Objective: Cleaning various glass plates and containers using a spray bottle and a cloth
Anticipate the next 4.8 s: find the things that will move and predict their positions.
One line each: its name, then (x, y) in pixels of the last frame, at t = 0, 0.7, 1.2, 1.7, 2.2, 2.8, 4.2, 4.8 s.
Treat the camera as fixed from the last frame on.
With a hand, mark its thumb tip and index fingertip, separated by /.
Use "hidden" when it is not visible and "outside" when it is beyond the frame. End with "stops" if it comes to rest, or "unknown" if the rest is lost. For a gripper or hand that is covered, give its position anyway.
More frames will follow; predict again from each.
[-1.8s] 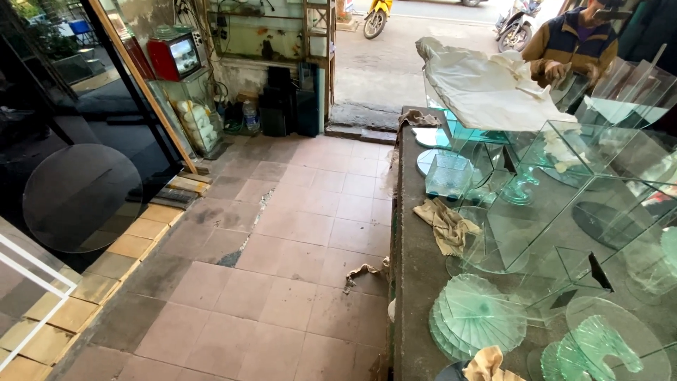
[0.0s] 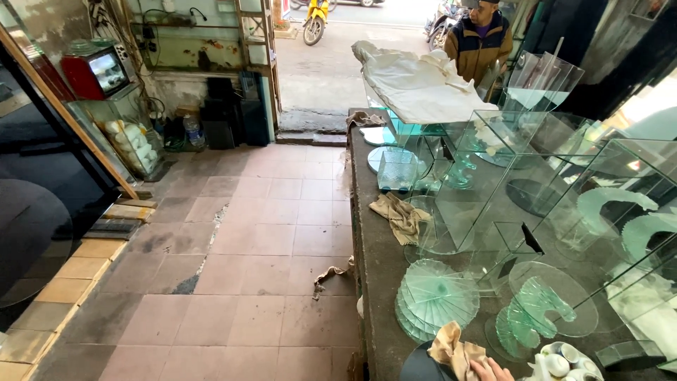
beige wiping cloth: (455, 352) (449, 362) (441, 357) (444, 380) outside outside (433, 366) (438, 364)
right hand: (473, 369)/(473, 360) (445, 369)/(449, 341) (436, 351)/(439, 329) (442, 378)/(442, 352) outside/(455, 365) outside/(491, 366) (395, 380)/(434, 338) (419, 360)/(427, 352)

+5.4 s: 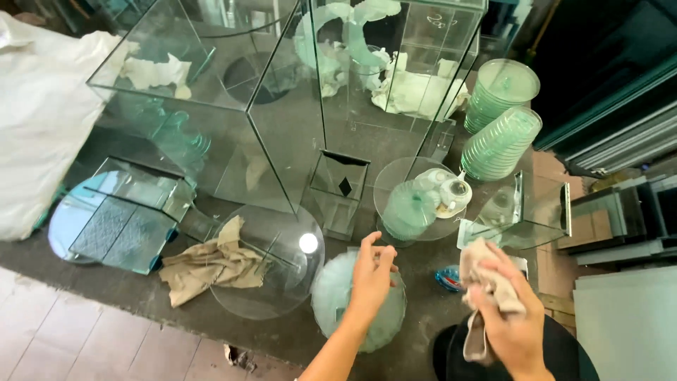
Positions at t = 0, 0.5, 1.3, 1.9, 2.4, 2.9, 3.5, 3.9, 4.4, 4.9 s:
beige wiping cloth: (489, 291) (387, 195) (384, 188) (427, 206) (427, 209) (400, 200) (462, 215) (421, 219) (435, 220) (396, 242)
left hand: (390, 248)/(380, 233) (382, 209)/(386, 205) (381, 215)/(388, 211) (386, 207)/(393, 202) (388, 210)/(395, 205) (388, 214)/(390, 206) (380, 207)/(395, 203) (380, 209)/(394, 214) (383, 208)/(396, 219) (353, 238)/(359, 243)
right hand: (474, 291)/(479, 266) (383, 196)/(375, 169) (384, 192)/(374, 162) (414, 198)/(412, 172) (409, 202)/(393, 176) (398, 195)/(382, 176) (444, 201)/(434, 176) (404, 212)/(403, 186) (409, 211)/(405, 183) (389, 238)/(376, 214)

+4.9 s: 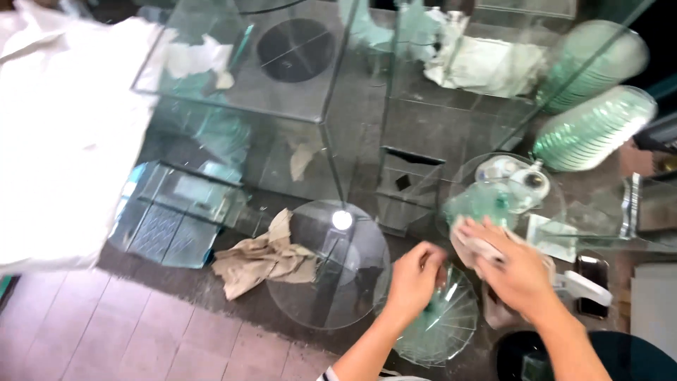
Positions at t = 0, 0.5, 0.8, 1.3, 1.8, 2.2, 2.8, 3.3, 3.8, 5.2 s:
beige wiping cloth: (489, 265) (345, 259) (363, 295) (313, 311) (303, 282) (303, 307) (314, 303) (282, 307) (280, 311) (259, 294)
spray bottle with blue liquid: (571, 286) (571, 286) (571, 286) (571, 286) (571, 286) (571, 286) (571, 286) (571, 286) (538, 277) (505, 347)
left hand: (434, 255)/(441, 262) (262, 280)/(277, 272) (267, 274)/(281, 278) (244, 269)/(251, 288) (239, 267)/(249, 266) (244, 270)/(253, 271) (244, 275)/(254, 287) (313, 325)/(303, 288) (305, 321)/(301, 289) (278, 298)/(282, 276)
right hand: (479, 258)/(462, 230) (305, 254)/(311, 223) (333, 289)/(334, 256) (288, 306)/(276, 274) (278, 271)/(278, 243) (286, 300)/(275, 264) (294, 293)/(289, 264) (433, 304)/(462, 289) (555, 281)/(594, 291) (483, 325)/(496, 310)

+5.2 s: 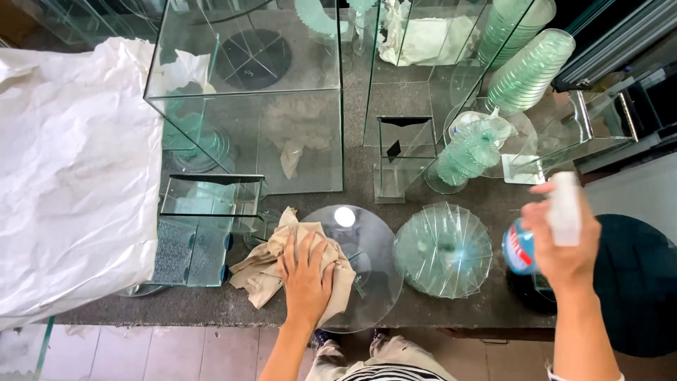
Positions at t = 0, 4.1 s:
left hand: (332, 264)/(327, 245) outside
right hand: (527, 209)/(531, 195) outside

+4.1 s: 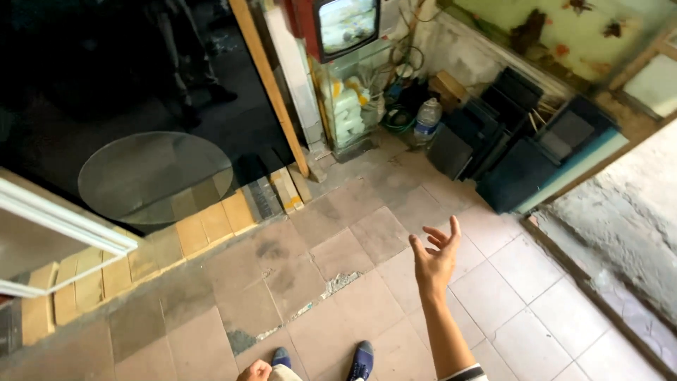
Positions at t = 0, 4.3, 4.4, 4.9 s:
left hand: (267, 367)/(269, 371) outside outside unknown

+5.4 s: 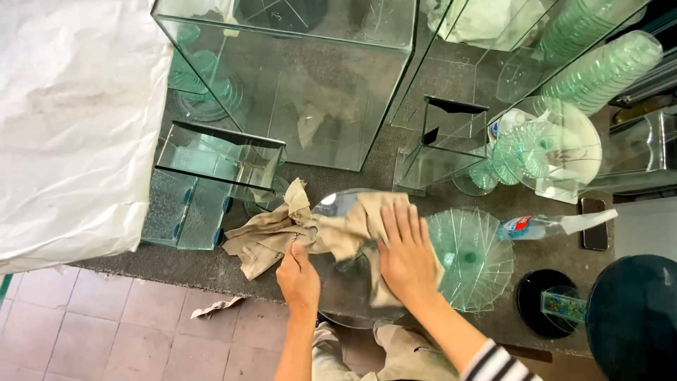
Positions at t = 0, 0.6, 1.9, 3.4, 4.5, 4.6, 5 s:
beige wiping cloth: (376, 241) (346, 284) (400, 284) (409, 285) (401, 288) (395, 308) (392, 333)
left hand: (293, 247)/(309, 259) (301, 252)/(306, 265) (400, 246)/(398, 212) (393, 237)/(390, 208) (392, 236)/(396, 210) (392, 237)/(396, 210) (397, 235)/(399, 209)
right hand: (378, 238)/(385, 206) (346, 288)/(338, 255) (416, 252)/(411, 247) (422, 248)/(416, 241) (419, 243)/(424, 233) (413, 283)/(418, 275) (411, 315)/(401, 304)

